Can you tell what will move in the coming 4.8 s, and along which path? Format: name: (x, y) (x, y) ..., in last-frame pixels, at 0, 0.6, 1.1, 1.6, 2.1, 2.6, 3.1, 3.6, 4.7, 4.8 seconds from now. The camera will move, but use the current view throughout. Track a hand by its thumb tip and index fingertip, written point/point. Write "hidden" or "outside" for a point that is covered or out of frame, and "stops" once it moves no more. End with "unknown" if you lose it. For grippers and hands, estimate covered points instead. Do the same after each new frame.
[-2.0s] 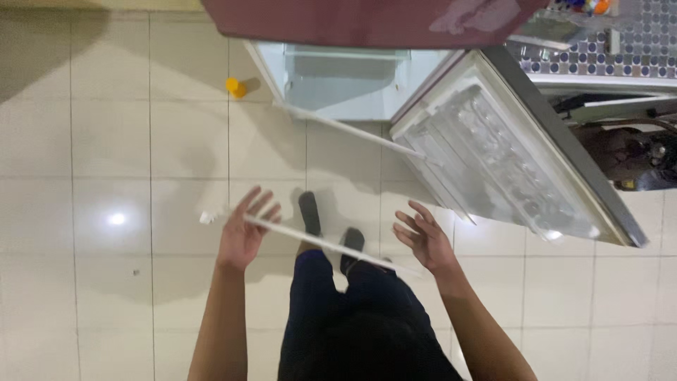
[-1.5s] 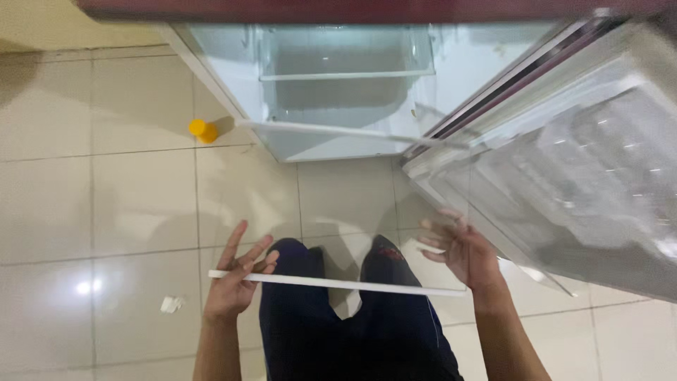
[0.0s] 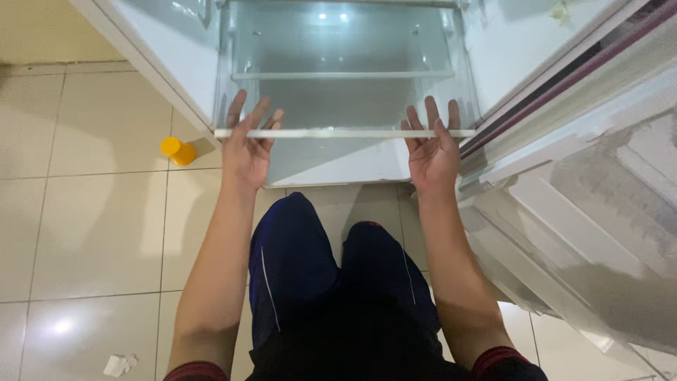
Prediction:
clear glass shelf with white trim: (344, 66) (356, 42) (338, 31) (337, 28) (336, 20) (336, 20) (340, 15) (341, 16) outside outside
left hand: (248, 115)/(242, 92) (274, 75)/(269, 68) (260, 70)/(268, 76) (262, 54)/(269, 58) (265, 58)/(273, 63) (288, 77)/(295, 80) (242, 31)/(245, 36) (242, 33)/(243, 29) (279, 162)/(284, 170) (286, 177)/(289, 177)
right hand: (440, 122)/(455, 102) (446, 78)/(442, 76) (427, 68)/(420, 72) (422, 52)/(416, 55) (408, 61)/(402, 67) (418, 104)/(413, 100) (447, 35)/(440, 34) (439, 42)/(440, 38) (395, 190)/(390, 183) (392, 196)/(387, 187)

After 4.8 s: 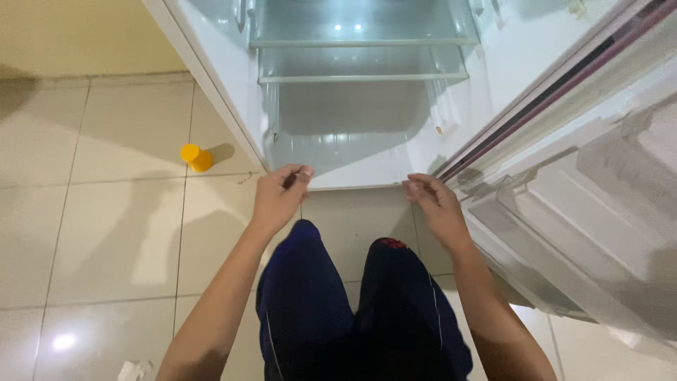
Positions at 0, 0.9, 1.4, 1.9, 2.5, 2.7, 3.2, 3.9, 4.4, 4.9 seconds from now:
maroon lower fridge door: (587, 206) (449, 189) (418, 177) (330, 167) (204, 180) (200, 150) (200, 150) (200, 150) (200, 150) hidden
left hand: (308, 172)/(311, 174) (230, 323)/(237, 303) (205, 367)/(219, 333) (282, 348)/(262, 280) (250, 358)/(224, 294) (332, 323)/(306, 257) (668, 209)/(675, 136) outside outside outside
right hand: (414, 185)/(408, 178) (512, 237)/(550, 216) (483, 255)/(532, 236) (282, 285)/(327, 244) (424, 375)/(416, 337) (504, 375)/(482, 334) outside outside outside outside/(676, 29)

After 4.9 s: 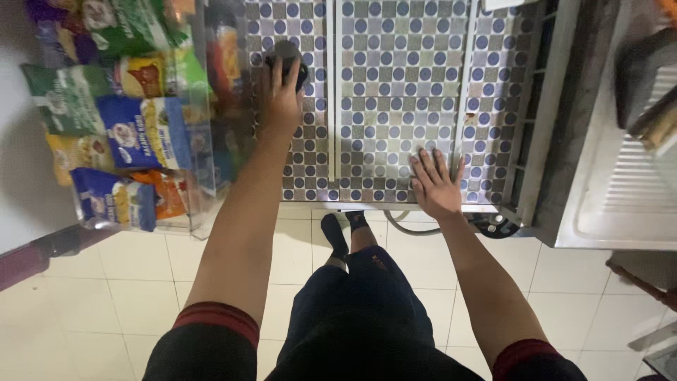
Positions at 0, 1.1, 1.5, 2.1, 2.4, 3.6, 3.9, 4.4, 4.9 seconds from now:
black cleaning cloth: (286, 66) (345, 141) (351, 35) outside (351, 18) (352, 193) (367, 189) (372, 83) outside
left hand: (297, 94)/(297, 60) (345, 162)/(347, 135) (345, 60)/(349, 25) (350, 5)/outside (347, 41)/(353, 7) (345, 210)/(356, 192) (362, 203)/(372, 184) (367, 103)/(373, 72) (366, 10)/outside

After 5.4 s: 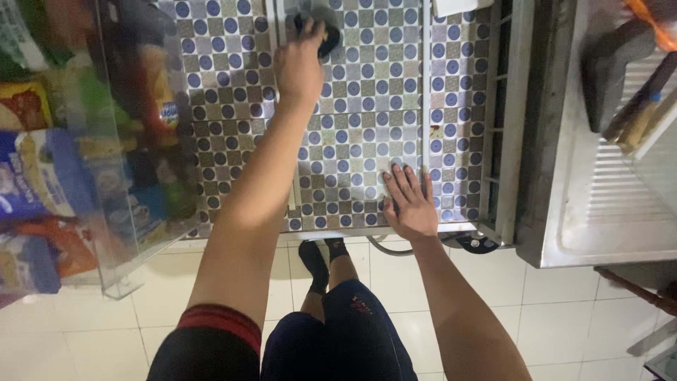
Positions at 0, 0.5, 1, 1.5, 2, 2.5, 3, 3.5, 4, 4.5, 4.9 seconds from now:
black cleaning cloth: (317, 34) (328, 151) (346, 217) (354, 144) (349, 17) (352, 2) (348, 133) (352, 221) (367, 205) (367, 74) outside
left hand: (314, 59)/(321, 22) (327, 181)/(332, 149) (341, 237)/(350, 215) (349, 163)/(356, 138) (338, 33)/(350, 1) (341, 5)/outside (339, 151)/(355, 129) (339, 239)/(355, 219) (358, 224)/(370, 201) (359, 92)/(369, 61) (357, 16)/outside
right hand: (389, 200)/(387, 174) (388, 205)/(387, 180) (387, 208)/(384, 182) (387, 208)/(385, 180) (388, 204)/(386, 177) (390, 203)/(387, 177) (388, 206)/(387, 181) (390, 212)/(387, 185) (400, 204)/(412, 177) (400, 205)/(411, 179) (401, 201)/(412, 174)

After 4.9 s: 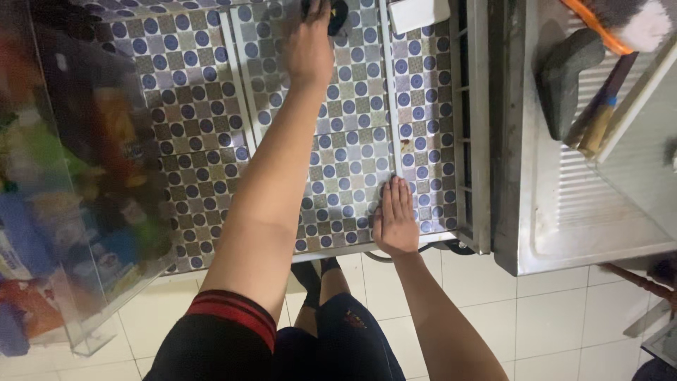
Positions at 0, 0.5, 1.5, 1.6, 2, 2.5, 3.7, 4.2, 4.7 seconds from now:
black cleaning cloth: (327, 15) (328, 76) (360, 232) (366, 228) (368, 179) (360, 85) (361, 181) (383, 225) (384, 145)
left hand: (320, 33)/outside (321, 96)/(325, 63) (355, 244)/(360, 224) (359, 239)/(367, 219) (360, 191)/(370, 168) (347, 100)/(358, 73) (352, 196)/(365, 170) (374, 236)/(385, 218) (374, 158)/(383, 131)
right hand: (381, 211)/(390, 183) (383, 213)/(390, 184) (391, 211)/(395, 188) (388, 212)/(396, 191) (393, 217)/(395, 192) (389, 220)/(396, 189) (393, 221)/(398, 190) (407, 233)/(432, 192) (400, 230)/(430, 195)

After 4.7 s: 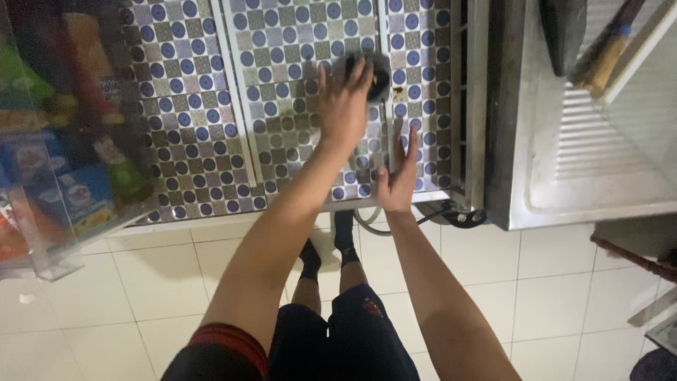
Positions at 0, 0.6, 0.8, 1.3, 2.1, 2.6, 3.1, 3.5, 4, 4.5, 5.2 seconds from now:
black cleaning cloth: (368, 77) outside outside (378, 100) (261, 147) (198, 136) stops
clear glass shelf with white trim: (311, 76) (311, 76) (311, 76) (311, 76) (311, 76) (319, 85) (323, 82) (318, 101) (320, 110) (318, 13) outside
left hand: (359, 96)/(369, 63) outside outside (373, 123)/(381, 89) (260, 178)/(251, 149) (249, 181)/(231, 170) (238, 175)/(246, 169) (207, 220)/(200, 182) (141, 202)/(165, 160) (77, 18)/(76, 16) outside/(168, 10)
right hand: (381, 166)/(417, 132) (378, 150)/(411, 119) (379, 150)/(409, 121) (384, 170)/(418, 128) (369, 161)/(382, 136) (378, 152)/(394, 151) (385, 132)/(394, 148) (405, 177)/(394, 180) (447, 174)/(420, 164) outside (402, 20)/(395, 27)

